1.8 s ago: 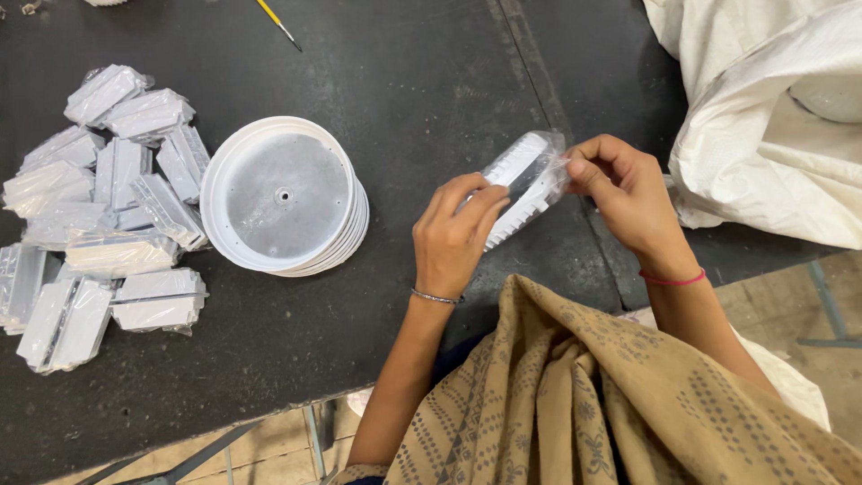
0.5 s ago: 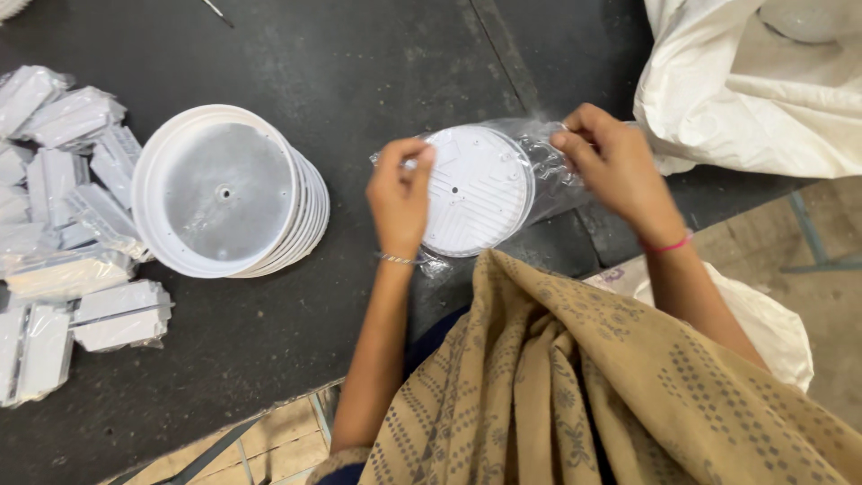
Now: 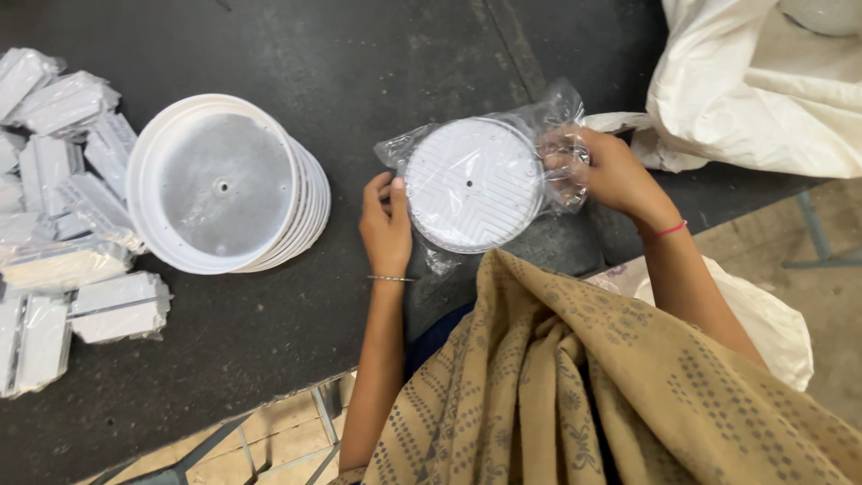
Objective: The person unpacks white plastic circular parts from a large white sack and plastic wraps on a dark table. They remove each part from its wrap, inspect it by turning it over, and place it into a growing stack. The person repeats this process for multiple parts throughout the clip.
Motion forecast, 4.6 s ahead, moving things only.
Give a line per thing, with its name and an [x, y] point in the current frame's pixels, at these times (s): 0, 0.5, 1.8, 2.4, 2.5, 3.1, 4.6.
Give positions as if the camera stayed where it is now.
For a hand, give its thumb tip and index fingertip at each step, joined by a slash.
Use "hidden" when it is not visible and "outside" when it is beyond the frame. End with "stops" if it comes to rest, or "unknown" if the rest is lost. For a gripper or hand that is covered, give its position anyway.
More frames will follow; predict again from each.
white ribbed circular plastic part: [471, 183] [471, 183] [552, 155] [626, 73] [523, 133] [466, 157] [466, 155]
white ribbed circular plastic part: hidden hidden [549, 168] [589, 77] [497, 142] [451, 159] [453, 173]
clear plastic wrap: [485, 176] [503, 179] [477, 180] [453, 175] [431, 195] [452, 196] [452, 196]
left hand: [399, 184]/[388, 175] [410, 178]/[413, 182] [390, 182]/[384, 189] [374, 193]/[356, 180] [375, 192]/[351, 176] [403, 179]/[401, 161] [387, 164]/[407, 125]
right hand: [550, 167]/[544, 147] [563, 189]/[559, 160] [615, 140]/[611, 122] [730, 84]/[701, 50] [602, 123]/[592, 109] [532, 142]/[521, 144] [551, 138]/[530, 145]

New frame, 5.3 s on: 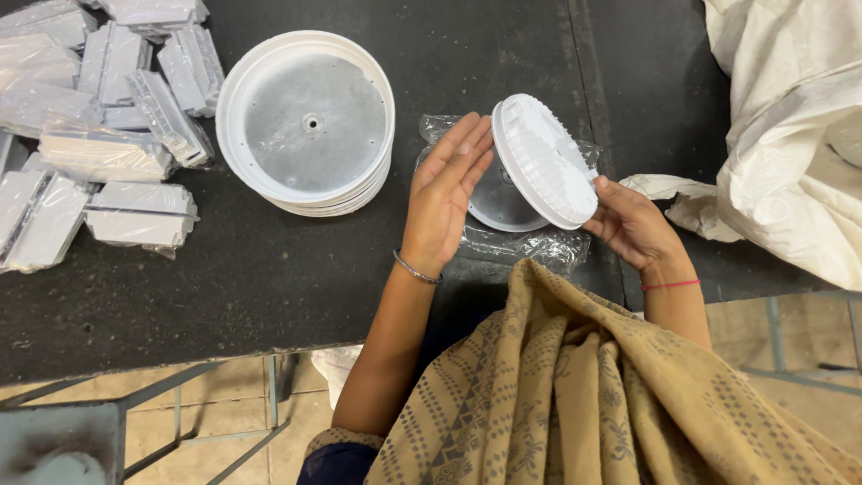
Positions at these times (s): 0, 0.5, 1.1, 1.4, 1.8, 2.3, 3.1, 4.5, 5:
white ribbed circular plastic part: [545, 160] [540, 162] [543, 162] [543, 161] [544, 146] [526, 168] [526, 166] [537, 162] [573, 162]
left hand: [463, 148]/[476, 118] [468, 158]/[466, 127] [486, 170]/[467, 129] [485, 172]/[465, 130] [446, 151]/[457, 119] [424, 143]/[454, 119] [448, 153]/[460, 123] [460, 157]/[464, 125] [533, 174]/[523, 117]
right hand: [606, 179]/[582, 183] [609, 174]/[585, 177] [615, 170]/[592, 173] [614, 172]/[595, 173] [600, 193]/[622, 161] [588, 205]/[596, 190] [599, 191]/[599, 160] [606, 198]/[616, 160] [603, 185]/[611, 153]

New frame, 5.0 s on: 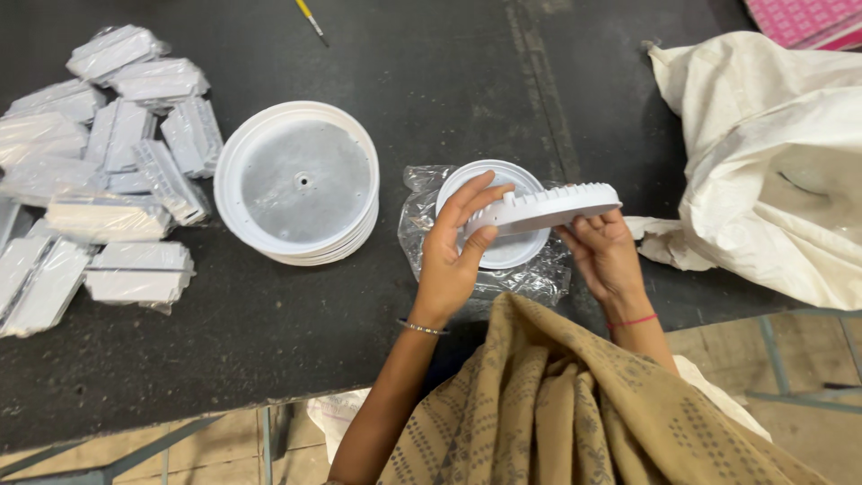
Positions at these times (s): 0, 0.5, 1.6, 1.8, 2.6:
white ribbed circular plastic part: [543, 209] [568, 236] [544, 220] [541, 221] [536, 249]
left hand: [501, 227]/[489, 175] [528, 275]/[543, 227] [518, 264]/[504, 195] [534, 276]/[504, 193] [551, 270]/[498, 196]
right hand: [575, 225]/[581, 196] [604, 207]/[599, 191] [583, 194]/[582, 176] [566, 185]/[561, 167] [500, 199]/[482, 207]

